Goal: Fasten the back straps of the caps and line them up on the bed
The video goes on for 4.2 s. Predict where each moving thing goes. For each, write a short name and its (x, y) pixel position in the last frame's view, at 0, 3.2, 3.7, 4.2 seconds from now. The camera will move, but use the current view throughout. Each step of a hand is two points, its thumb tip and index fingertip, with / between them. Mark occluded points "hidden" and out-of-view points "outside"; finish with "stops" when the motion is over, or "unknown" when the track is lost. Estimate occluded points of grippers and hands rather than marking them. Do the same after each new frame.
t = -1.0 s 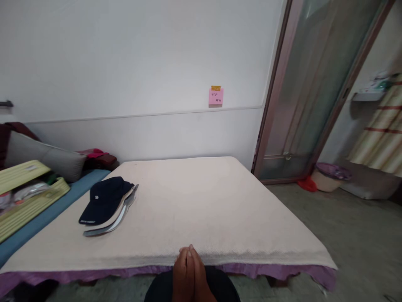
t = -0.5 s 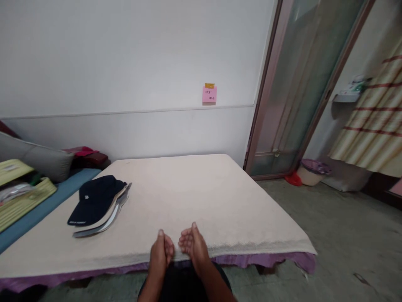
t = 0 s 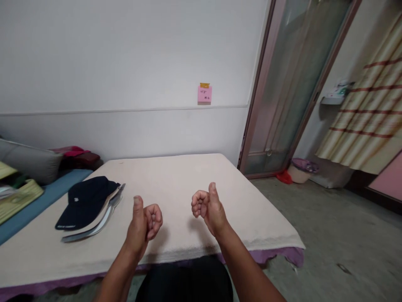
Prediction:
left hand: (138, 196)/(159, 220) (92, 230)/(90, 231) unknown

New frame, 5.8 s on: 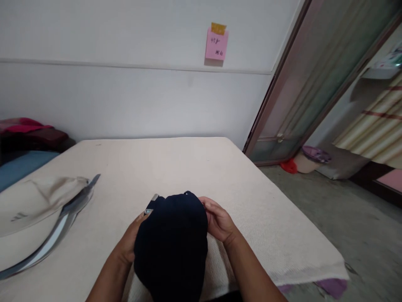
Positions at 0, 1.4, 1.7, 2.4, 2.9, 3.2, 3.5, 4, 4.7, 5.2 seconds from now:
navy baseball cap: (171, 242) (174, 257) (177, 262) (172, 279) (169, 280) (170, 282) (170, 284) (171, 289) (173, 294) (175, 292)
right hand: (204, 204)/(195, 202) (197, 208)/(193, 210) (205, 201)/(202, 200) (192, 215)/(185, 217) (177, 229)/(178, 239) (177, 231)/(179, 240) (176, 235)/(176, 243) (176, 241)/(177, 248) (174, 243)/(175, 243) (173, 251)/(173, 239)

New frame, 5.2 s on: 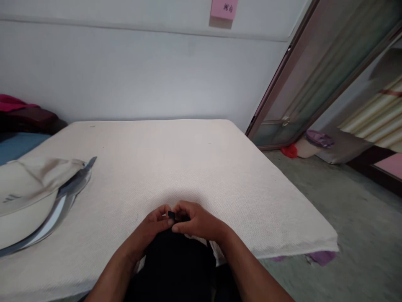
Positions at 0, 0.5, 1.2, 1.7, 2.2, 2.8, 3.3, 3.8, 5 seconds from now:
navy baseball cap: (178, 265) (181, 263) (182, 262) (182, 263) (158, 254) (180, 214) (164, 233) (178, 261) (181, 274)
left hand: (175, 220)/(173, 216) (173, 209)/(171, 220) (176, 220)/(175, 224) (175, 218)/(171, 225) (138, 198)/(140, 196) (153, 174)/(154, 174) (138, 182)/(142, 179) (161, 224)/(159, 230) (175, 235)/(170, 240)
right hand: (174, 229)/(175, 218) (178, 227)/(173, 217) (185, 226)/(179, 219) (183, 228)/(178, 220) (185, 229)/(181, 225) (201, 172)/(196, 172) (188, 215)/(181, 214) (179, 231)/(179, 237) (181, 233)/(180, 229)

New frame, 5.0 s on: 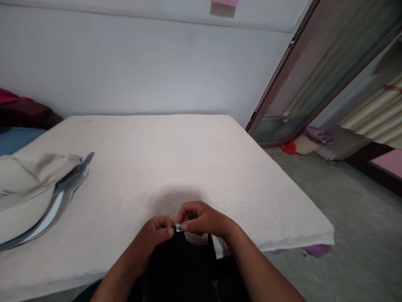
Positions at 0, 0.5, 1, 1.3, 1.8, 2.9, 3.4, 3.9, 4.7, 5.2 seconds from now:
navy baseball cap: (181, 268) (181, 270) (181, 271) (181, 272) (182, 272) (184, 271) (166, 260) (184, 224) (157, 192) (227, 147)
left hand: (175, 230)/(170, 235) (176, 229)/(170, 234) (180, 232)/(175, 236) (178, 230)/(176, 233) (177, 231)/(169, 236) (179, 221)/(183, 229) (149, 202)/(151, 209) (161, 209)/(163, 212) (130, 191)/(129, 178) (146, 189)/(152, 184)
right hand: (181, 229)/(180, 224) (179, 233)/(177, 226) (180, 241)/(176, 229) (181, 241)/(175, 230) (183, 240)/(178, 229) (185, 231)/(176, 220) (189, 230)/(184, 226) (205, 178)/(207, 181) (200, 202)/(192, 197) (243, 167)/(244, 165)

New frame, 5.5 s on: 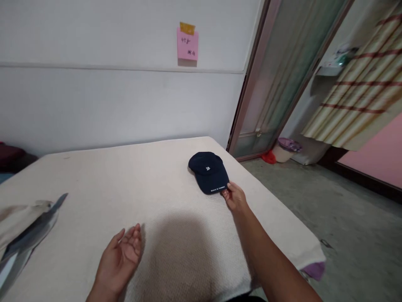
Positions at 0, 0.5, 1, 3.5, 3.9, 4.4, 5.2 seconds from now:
navy baseball cap: (209, 171) (209, 156) (211, 162) stops
beige baseball cap: (16, 224) (16, 224) (16, 224) (115, 204) (151, 220) (140, 286) outside
left hand: (129, 233)/(135, 226) (138, 233)/(140, 226) (142, 232)/(143, 228) (100, 259)/(99, 261) (144, 277)/(147, 269) (78, 290)/(95, 295) (135, 285)/(150, 265)
right hand: (226, 184)/(227, 182) (228, 163)/(226, 164) (227, 177)/(230, 176) (181, 207)/(178, 208) (175, 213)/(168, 204) (182, 286)/(173, 260) (176, 256)/(168, 252)

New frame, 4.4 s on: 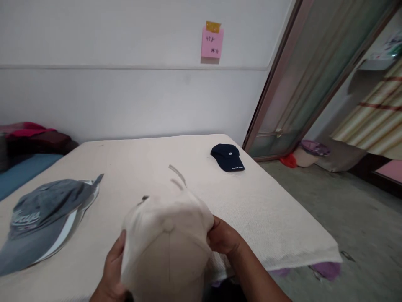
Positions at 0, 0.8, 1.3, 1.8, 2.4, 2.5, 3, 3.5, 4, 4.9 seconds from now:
beige baseball cap: (168, 246) (181, 270) (180, 268) (182, 268) (183, 273) (183, 273) (183, 278) (183, 281) (183, 284) (183, 286)
left hand: (131, 234)/(144, 238) (167, 240)/(177, 230) (168, 222)/(177, 225) (175, 224)/(181, 226) (177, 227)/(183, 227) (177, 227)/(183, 227) (176, 229)/(179, 232) (173, 232)/(177, 228) (175, 232)/(179, 234) (179, 234)/(182, 233)
right hand: (205, 246)/(197, 228) (199, 225)/(192, 222) (194, 209)/(187, 213) (192, 201)/(184, 202) (189, 218)/(188, 223) (188, 221)/(188, 225) (184, 221)/(185, 230) (184, 227)/(186, 234) (186, 231)/(189, 239) (185, 232)/(187, 236)

